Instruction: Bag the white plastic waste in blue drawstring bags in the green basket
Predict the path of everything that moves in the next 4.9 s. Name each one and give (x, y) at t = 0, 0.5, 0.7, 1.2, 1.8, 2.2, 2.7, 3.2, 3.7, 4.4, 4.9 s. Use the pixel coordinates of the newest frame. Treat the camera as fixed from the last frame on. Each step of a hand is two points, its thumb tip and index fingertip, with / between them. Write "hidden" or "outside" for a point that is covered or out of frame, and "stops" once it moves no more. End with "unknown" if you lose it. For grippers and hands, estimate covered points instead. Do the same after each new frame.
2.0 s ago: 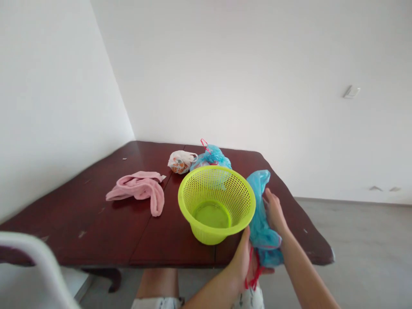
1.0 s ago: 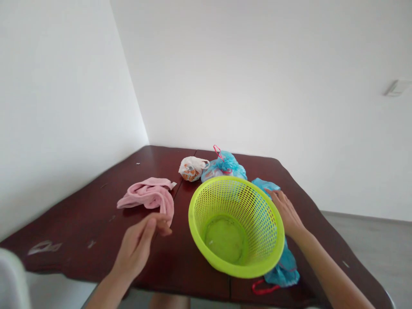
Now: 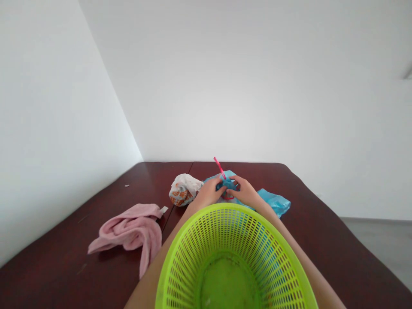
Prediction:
blue drawstring bag: (224, 183) (231, 190) (227, 189) (219, 189) (225, 193) (222, 190) (220, 188) (231, 195) (223, 188) (225, 192) (219, 185)
left hand: (227, 187)/(225, 185) (224, 175)/(226, 172) (218, 167)/(220, 169) (200, 156)/(208, 166) (227, 173)/(225, 178) (219, 162)/(216, 168) (209, 156)/(208, 162) (230, 173)/(230, 176) (217, 159)/(213, 164) (221, 163)/(217, 168) (200, 151)/(199, 156)
right hand: (228, 190)/(227, 182) (235, 174)/(235, 177) (236, 173)/(238, 179) (245, 170)/(245, 177) (234, 179)/(237, 177) (239, 175)/(242, 182) (246, 174)/(244, 176) (238, 179)/(235, 184) (265, 162)/(250, 179) (254, 166)/(251, 178) (268, 162)/(277, 177)

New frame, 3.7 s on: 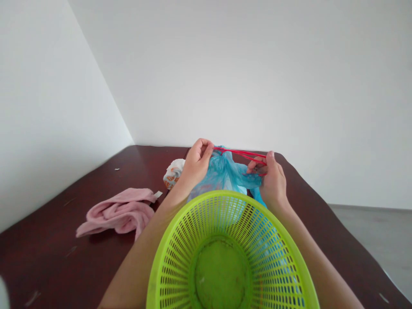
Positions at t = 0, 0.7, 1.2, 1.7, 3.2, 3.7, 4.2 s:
blue drawstring bag: (222, 174) (225, 178) (218, 171) (220, 172) (221, 170) (224, 166) (220, 171)
left hand: (217, 143)/(212, 149) (222, 147)/(217, 152) (199, 133)/(197, 139) (209, 146)/(207, 137) (205, 141)/(202, 134) (196, 136)/(199, 128) (207, 148)/(202, 150)
right hand: (270, 148)/(252, 166) (260, 152)/(253, 165) (273, 149)/(279, 165) (245, 163)/(240, 164) (260, 158)/(256, 182) (254, 174)/(241, 177) (223, 194)/(216, 181)

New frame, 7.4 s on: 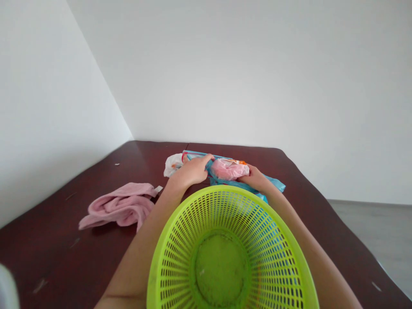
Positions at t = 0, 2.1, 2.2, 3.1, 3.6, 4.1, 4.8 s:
blue drawstring bag: (216, 174) (237, 181) (237, 181) (237, 181) (228, 181) (234, 181) (234, 164)
white plastic bag with pink contents: (230, 169) hidden (238, 138) (186, 157) (193, 154) (187, 147) (187, 147)
left hand: (204, 170)/(213, 161) (225, 162)/(225, 151) (224, 155)/(218, 138) (189, 173)/(190, 160) (198, 159)/(196, 156) (209, 182)/(201, 186) (212, 168)/(206, 165)

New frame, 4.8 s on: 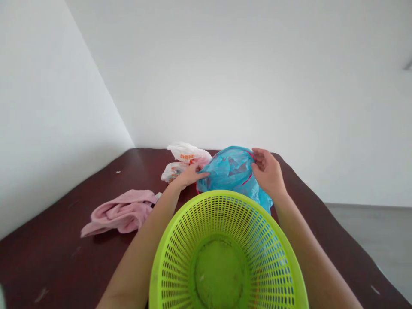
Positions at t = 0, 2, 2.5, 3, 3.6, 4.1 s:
blue drawstring bag: (230, 171) (220, 173) (196, 208) (192, 149) (216, 185) (285, 245)
left hand: (210, 175)/(205, 172) (209, 140)/(209, 138) (208, 134)/(233, 127) (149, 110)/(169, 107) (160, 145)/(168, 132) (232, 198)/(236, 168)
right hand: (250, 166)/(251, 153) (253, 184)/(251, 176) unknown

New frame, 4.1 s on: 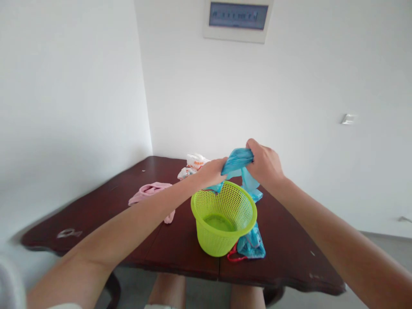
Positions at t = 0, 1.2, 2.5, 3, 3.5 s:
blue drawstring bag: (237, 165) (272, 220) hidden hidden (250, 188)
left hand: (227, 176)/(230, 163) (271, 264)/(273, 258) (191, 186)/(188, 175) (192, 184)/(189, 175) (193, 184)/(189, 173)
right hand: (250, 159)/(245, 153) (287, 172)/(290, 176) unknown

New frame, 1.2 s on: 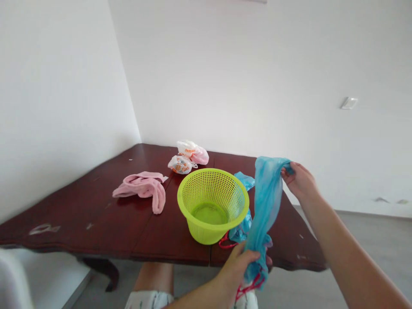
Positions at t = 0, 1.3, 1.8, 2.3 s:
blue drawstring bag: (265, 210) hidden hidden (244, 177)
left hand: (262, 256)/(264, 247) (182, 176)/(179, 164) (184, 174)/(180, 164) (185, 173)/(180, 162)

